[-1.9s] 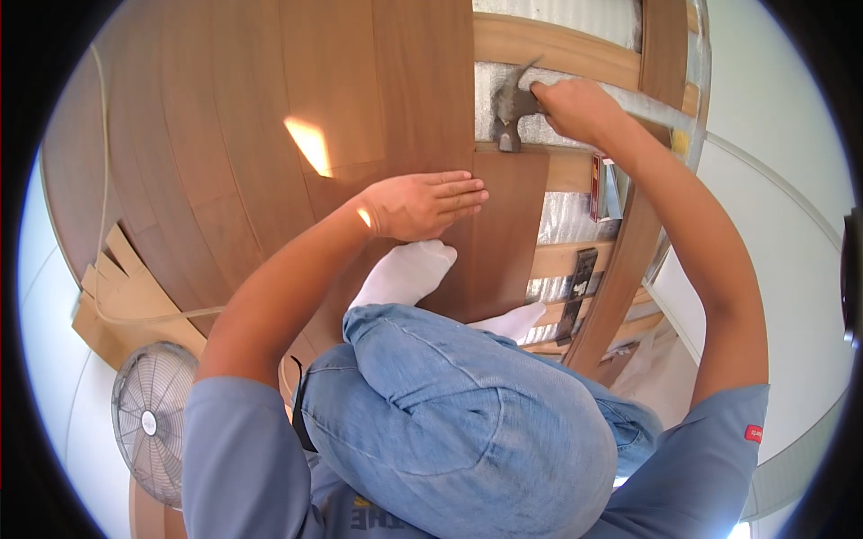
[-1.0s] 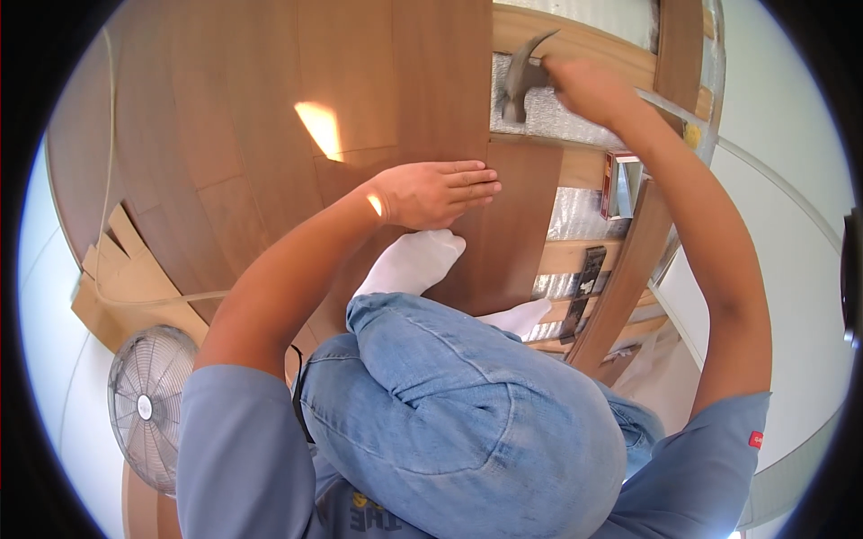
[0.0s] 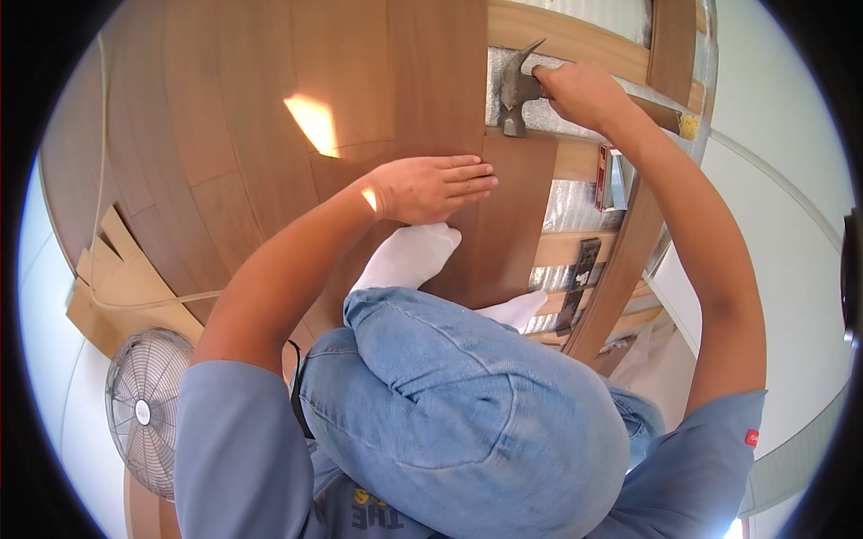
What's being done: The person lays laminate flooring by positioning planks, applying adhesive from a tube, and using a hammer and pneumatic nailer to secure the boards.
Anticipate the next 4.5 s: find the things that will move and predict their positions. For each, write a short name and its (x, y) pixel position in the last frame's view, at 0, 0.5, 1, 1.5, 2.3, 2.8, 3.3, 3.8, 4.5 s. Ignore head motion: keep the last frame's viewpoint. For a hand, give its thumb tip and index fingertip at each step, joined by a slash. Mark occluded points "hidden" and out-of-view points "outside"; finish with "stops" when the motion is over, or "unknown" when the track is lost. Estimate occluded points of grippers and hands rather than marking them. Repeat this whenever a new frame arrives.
claw hammer: (546, 88) (572, 83) (611, 293) (504, 427) (473, 404) (438, 410) (428, 404) (434, 407) (452, 425)
black metal pull bar: (577, 284) (577, 284) (577, 284) (577, 284) (577, 284) (571, 281) (573, 294) (548, 416) (487, 433)
left hand: (448, 208)/(488, 187) (446, 208)/(486, 184) (438, 196)/(475, 181) (429, 164)/(463, 157) (537, 213)/(562, 211) (562, 222)/(590, 233) (571, 249)/(587, 234) (575, 392)/(577, 394) (483, 419)/(477, 421)
right hand: (559, 87)/(553, 82) (576, 93)/(579, 86) (599, 298)/(609, 292) (488, 428)/(493, 424) (461, 398)/(463, 394) (431, 403)/(429, 403) (424, 396)/(417, 399) (433, 400)/(423, 400) (459, 423)/(456, 413)

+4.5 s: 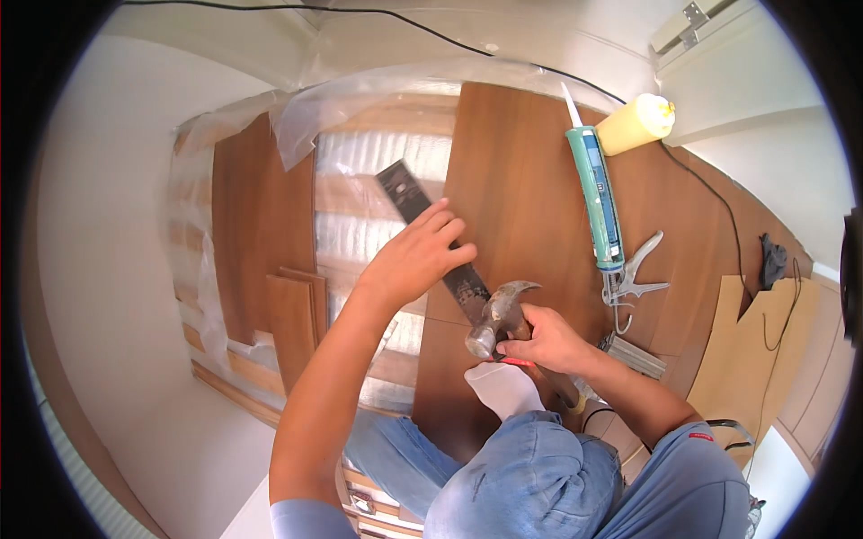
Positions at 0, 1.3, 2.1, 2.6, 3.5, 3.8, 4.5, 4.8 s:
claw hammer: (519, 333) (503, 261) (710, 335) (715, 351) stops
black metal pull bar: (434, 243) (491, 149) (474, 167) (468, 166) (481, 172) (477, 168) stops
purple and grey cloth: (771, 260) (771, 260) (771, 260) (771, 260) (771, 260) (771, 260) (771, 254) (793, 279)
left hand: (443, 256)/(460, 251) (483, 183)/(474, 161) (454, 230)/(449, 201) (444, 240)/(441, 211) (458, 238)/(457, 212) (446, 237)/(448, 211) stops
right hand: (500, 348)/(503, 327) (479, 260)/(487, 252) (703, 312)/(706, 323) (742, 309)/(741, 314) (754, 275)/(760, 281) (745, 291)/(745, 277) (771, 269)/(774, 273) (827, 297)/(831, 291)

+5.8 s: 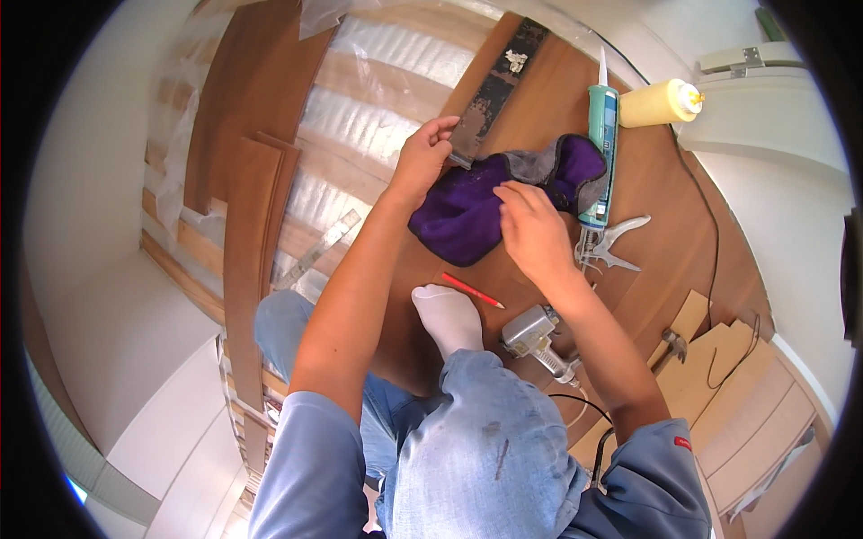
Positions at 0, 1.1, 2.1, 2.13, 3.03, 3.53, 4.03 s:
purple and grey cloth: (499, 199) (529, 166) (502, 181) (502, 181) (509, 181) (505, 191) (496, 194)
left hand: (450, 149)/(458, 121) (452, 151)/(456, 127) (453, 152)/(456, 127) (453, 152)/(456, 127) (453, 154)/(459, 127) (453, 153)/(458, 128) (450, 168)/(452, 137)
right hand: (510, 214)/(506, 190) (481, 195)/(492, 154) (503, 171)/(505, 140) (503, 171)/(505, 140) (492, 262)/(480, 241) (466, 256)/(465, 220) (442, 280)/(436, 247)

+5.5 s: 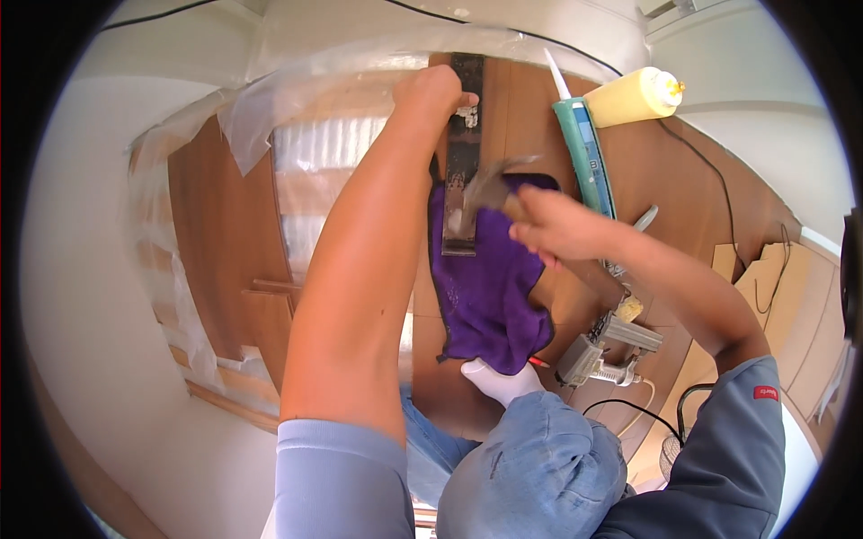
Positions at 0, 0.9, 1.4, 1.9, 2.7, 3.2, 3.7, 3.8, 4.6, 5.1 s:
claw hammer: (526, 216) (510, 200) (512, 214) (508, 246) (517, 246) (531, 260) (549, 273) (555, 279) (516, 275) (515, 269)
black metal pull bar: (464, 154) (465, 155) (466, 151) (470, 156) (465, 150) (500, 175) (485, 197) (488, 197) (336, 191) (337, 187)
left hand: (474, 98)/(437, 107) (475, 103)/(439, 117) (479, 101)/(441, 114) (479, 99)/(448, 112) (487, 110)/(447, 112) (526, 152)/(491, 147) (508, 169)/(474, 167) (508, 168)/(475, 166) (353, 160)/(323, 159) (447, 49)/(451, 31)
right hand: (516, 239)/(530, 232) (505, 231)/(513, 227) (507, 231)/(519, 221) (517, 244)/(529, 240) (509, 261)/(521, 254) (523, 278)/(533, 265) (539, 288)/(548, 280) (542, 291)/(552, 283) (505, 288)/(511, 261) (506, 288)/(515, 259)

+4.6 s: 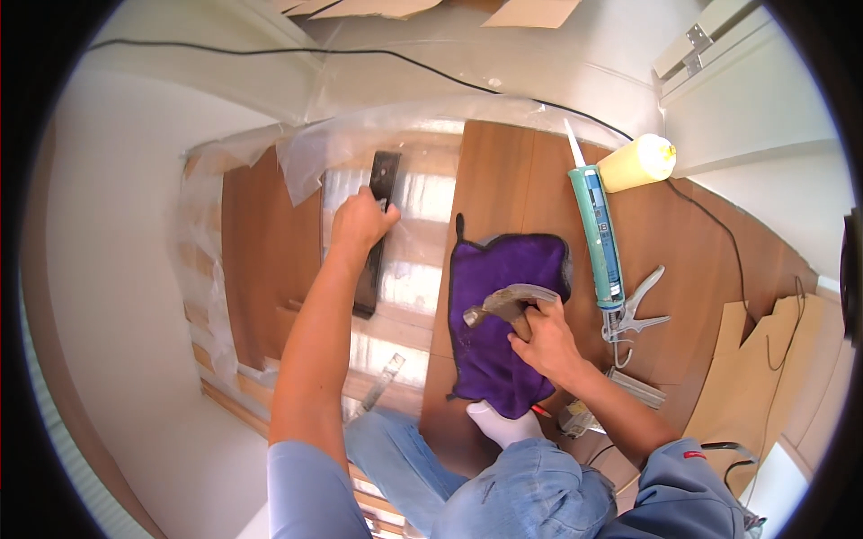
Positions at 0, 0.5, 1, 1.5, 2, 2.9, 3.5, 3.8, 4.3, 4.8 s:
claw hammer: (523, 323) (525, 319) (526, 321) (527, 317) (521, 322) (729, 413) (712, 380) (715, 365) (638, 414) (638, 414)
black metal pull bar: (375, 233) (354, 286) stops
purple and grey cloth: (502, 317) (502, 317) (502, 317) (502, 317) (516, 310) (702, 371) stops
red pencil: (541, 411) (541, 411) (541, 411) (541, 411) (541, 411) (541, 411) (541, 411) (541, 411) (541, 411) (533, 388)
left hand: (393, 208)/(367, 203) (481, 117)/(484, 100) (473, 151)/(480, 143) (444, 223)/(448, 202) (529, 394)/(528, 362) (579, 280)/(563, 242) (340, 485)/(348, 473) (382, 538)/(392, 524) outside (366, 520)/(385, 521)
right hand: (515, 337)/(523, 313) (516, 337)/(528, 312) (519, 336)/(527, 316) (521, 334)/(527, 307) (541, 317)/(541, 301) (744, 374)/(747, 373) (724, 342)/(728, 342) (728, 342)/(738, 338) (674, 334)/(681, 332) (546, 377)/(543, 369)

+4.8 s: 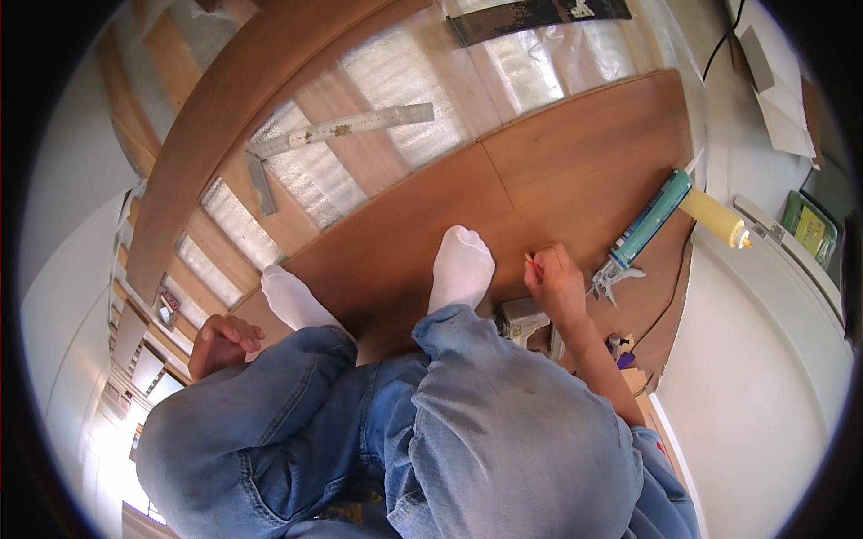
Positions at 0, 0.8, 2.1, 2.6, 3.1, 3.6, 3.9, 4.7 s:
red pencil: (535, 267) (508, 145) (630, 281) hidden hidden hidden hidden hidden
yellow glue bottle: (713, 217) (713, 217) (726, 219) (585, 241) (531, 212) (519, 201) (515, 200) (627, 259)
left hand: (203, 326)/(234, 339) (294, 304)/(305, 299) (289, 291)/(299, 285) (290, 281)/(301, 278) (290, 277)/(303, 277) (290, 277)/(302, 277) (289, 276)/(301, 277) (284, 277)/(295, 277)
right hand: (528, 263)/(537, 255) (498, 148)/(507, 150) (719, 203)/(724, 202) (617, 272)/(588, 239) (556, 267)/(576, 205) (556, 249)/(557, 187) (559, 246)/(554, 188) (612, 310)/(639, 266)

